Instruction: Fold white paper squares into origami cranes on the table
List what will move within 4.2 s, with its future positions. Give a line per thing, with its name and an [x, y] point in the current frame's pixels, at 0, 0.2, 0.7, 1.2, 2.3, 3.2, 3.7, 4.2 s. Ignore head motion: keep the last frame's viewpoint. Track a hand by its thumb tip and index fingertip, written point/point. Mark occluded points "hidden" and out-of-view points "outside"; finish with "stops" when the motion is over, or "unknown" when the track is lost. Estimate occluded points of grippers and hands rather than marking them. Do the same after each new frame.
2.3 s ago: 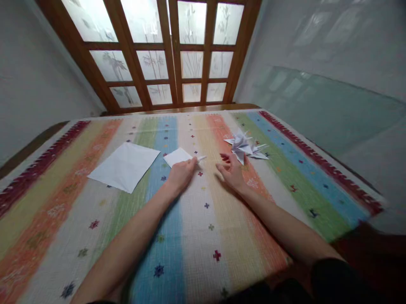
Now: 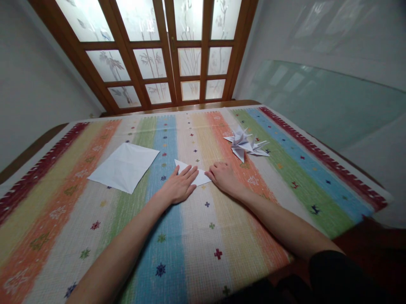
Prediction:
folded white origami paper: [196, 175] [197, 174] [191, 170] [193, 166] [191, 164] [197, 175] [195, 171] [195, 177]
left hand: [195, 186]/[201, 173] [198, 189]/[200, 173] [187, 180]/[192, 177] [189, 170]/[186, 163] [201, 182]/[185, 152] [192, 174]/[190, 163] [196, 182]/[198, 179] [191, 183]/[194, 182]
right hand: [205, 172]/[210, 174] [211, 173]/[219, 176] [214, 164]/[216, 165] [195, 167]/[200, 168] [192, 175]/[194, 160] [203, 167]/[200, 163] [203, 170]/[192, 161] [203, 172]/[192, 168]

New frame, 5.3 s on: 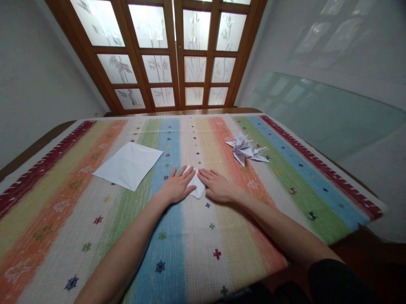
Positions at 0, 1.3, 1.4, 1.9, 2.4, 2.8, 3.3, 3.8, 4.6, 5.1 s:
folded white origami paper: [196, 184] [196, 172] [196, 171] [196, 173] [197, 173] [197, 173] [198, 173] [196, 172] [201, 177] [201, 179]
left hand: [195, 185]/[197, 171] [196, 185]/[196, 184] [194, 181]/[195, 184] [192, 180]/[191, 182] [191, 175]/[187, 180] [192, 175]/[187, 179] [192, 179]/[197, 179] [206, 198]/[201, 179] [199, 188]/[197, 184] [193, 185]/[198, 178]
right hand: [203, 189]/[196, 176] [204, 187]/[203, 175] [204, 185]/[203, 178] [206, 178]/[207, 180] [203, 175]/[206, 176] [204, 175]/[206, 175] [203, 174]/[207, 175] [216, 171]/[215, 169] [212, 171]/[204, 168] [215, 182]/[207, 183]

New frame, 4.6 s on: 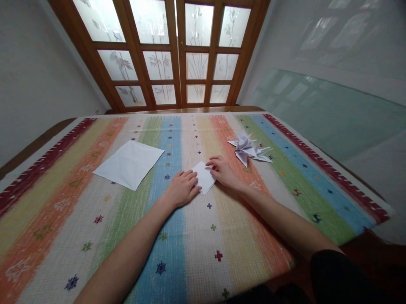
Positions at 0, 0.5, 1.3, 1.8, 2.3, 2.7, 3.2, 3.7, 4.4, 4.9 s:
left hand: [200, 188]/[198, 184] [194, 185]/[199, 178] [197, 191]/[200, 176] [197, 190]/[201, 177] [198, 190]/[199, 175] [199, 191]/[199, 176] [198, 190]/[195, 169] [189, 176]/[191, 173] [193, 185]/[188, 187] [190, 181]/[185, 184]
right hand: [214, 171]/[205, 168] [217, 182]/[208, 183] [205, 174]/[207, 174] [209, 176]/[204, 177] [209, 194]/[199, 186] [205, 178]/[201, 164] [206, 183]/[202, 172] [201, 169]/[203, 172] [200, 186]/[205, 185] [201, 180]/[202, 178]

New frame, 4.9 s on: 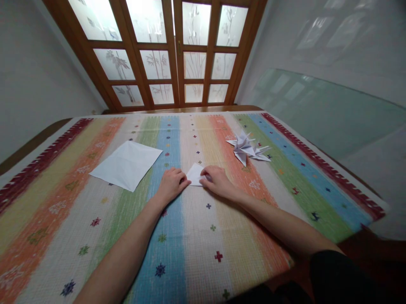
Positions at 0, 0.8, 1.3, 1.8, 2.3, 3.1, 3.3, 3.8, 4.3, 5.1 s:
folded white origami paper: [195, 175] [200, 176] [198, 176] [197, 177] [198, 181] [199, 181] [200, 181] [205, 177] [194, 165] [194, 171]
left hand: [190, 182]/[185, 184] [189, 184]/[198, 183] [179, 177]/[187, 164] [191, 180]/[187, 163] [189, 180]/[192, 180] [189, 189]/[189, 190] [196, 190]/[194, 183] [196, 186]/[198, 186] [194, 173]/[191, 169] [193, 173]/[186, 162]
right hand: [201, 180]/[202, 179] [209, 185]/[209, 178] [212, 196]/[202, 192] [197, 173]/[189, 158] [200, 176]/[196, 179] [207, 182]/[196, 179] [209, 183]/[197, 178] [221, 169]/[214, 161] [198, 167]/[197, 169] [197, 173]/[199, 156]

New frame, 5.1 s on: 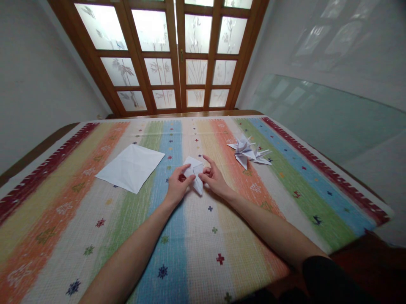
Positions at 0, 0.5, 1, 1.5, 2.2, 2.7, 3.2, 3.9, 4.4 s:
left hand: [194, 175]/[188, 164] [190, 173]/[184, 171] [195, 179]/[195, 175] [190, 174]/[184, 170] [188, 181]/[195, 176] [194, 188]/[192, 178] [193, 191]/[194, 174] [196, 187]/[194, 176] [188, 182]/[189, 183]
right hand: [199, 176]/[200, 159] [196, 177]/[198, 173] [204, 166]/[208, 167] [206, 172]/[204, 164] [204, 173]/[200, 173] [212, 184]/[203, 175] [212, 182]/[200, 180] [209, 177]/[204, 182] [205, 187]/[202, 185]

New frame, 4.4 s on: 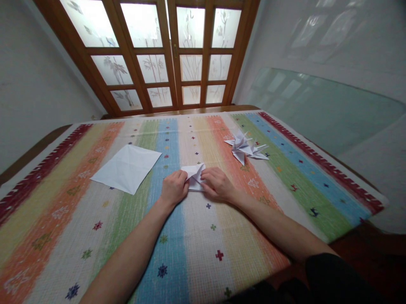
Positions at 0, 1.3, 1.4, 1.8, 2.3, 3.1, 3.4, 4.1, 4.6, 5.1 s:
left hand: [185, 180]/[187, 181] [192, 179]/[184, 159] [193, 178]/[184, 160] [195, 178]/[185, 163] [196, 180]/[187, 159] [191, 175]/[183, 160] [193, 177]/[199, 165] [190, 168]/[191, 163] [187, 167]/[190, 162] [191, 158]/[192, 158]
right hand: [202, 184]/[199, 183] [203, 188]/[190, 174] [204, 189]/[190, 176] [199, 184]/[200, 183] [200, 182]/[203, 185] [200, 183]/[197, 183] stops

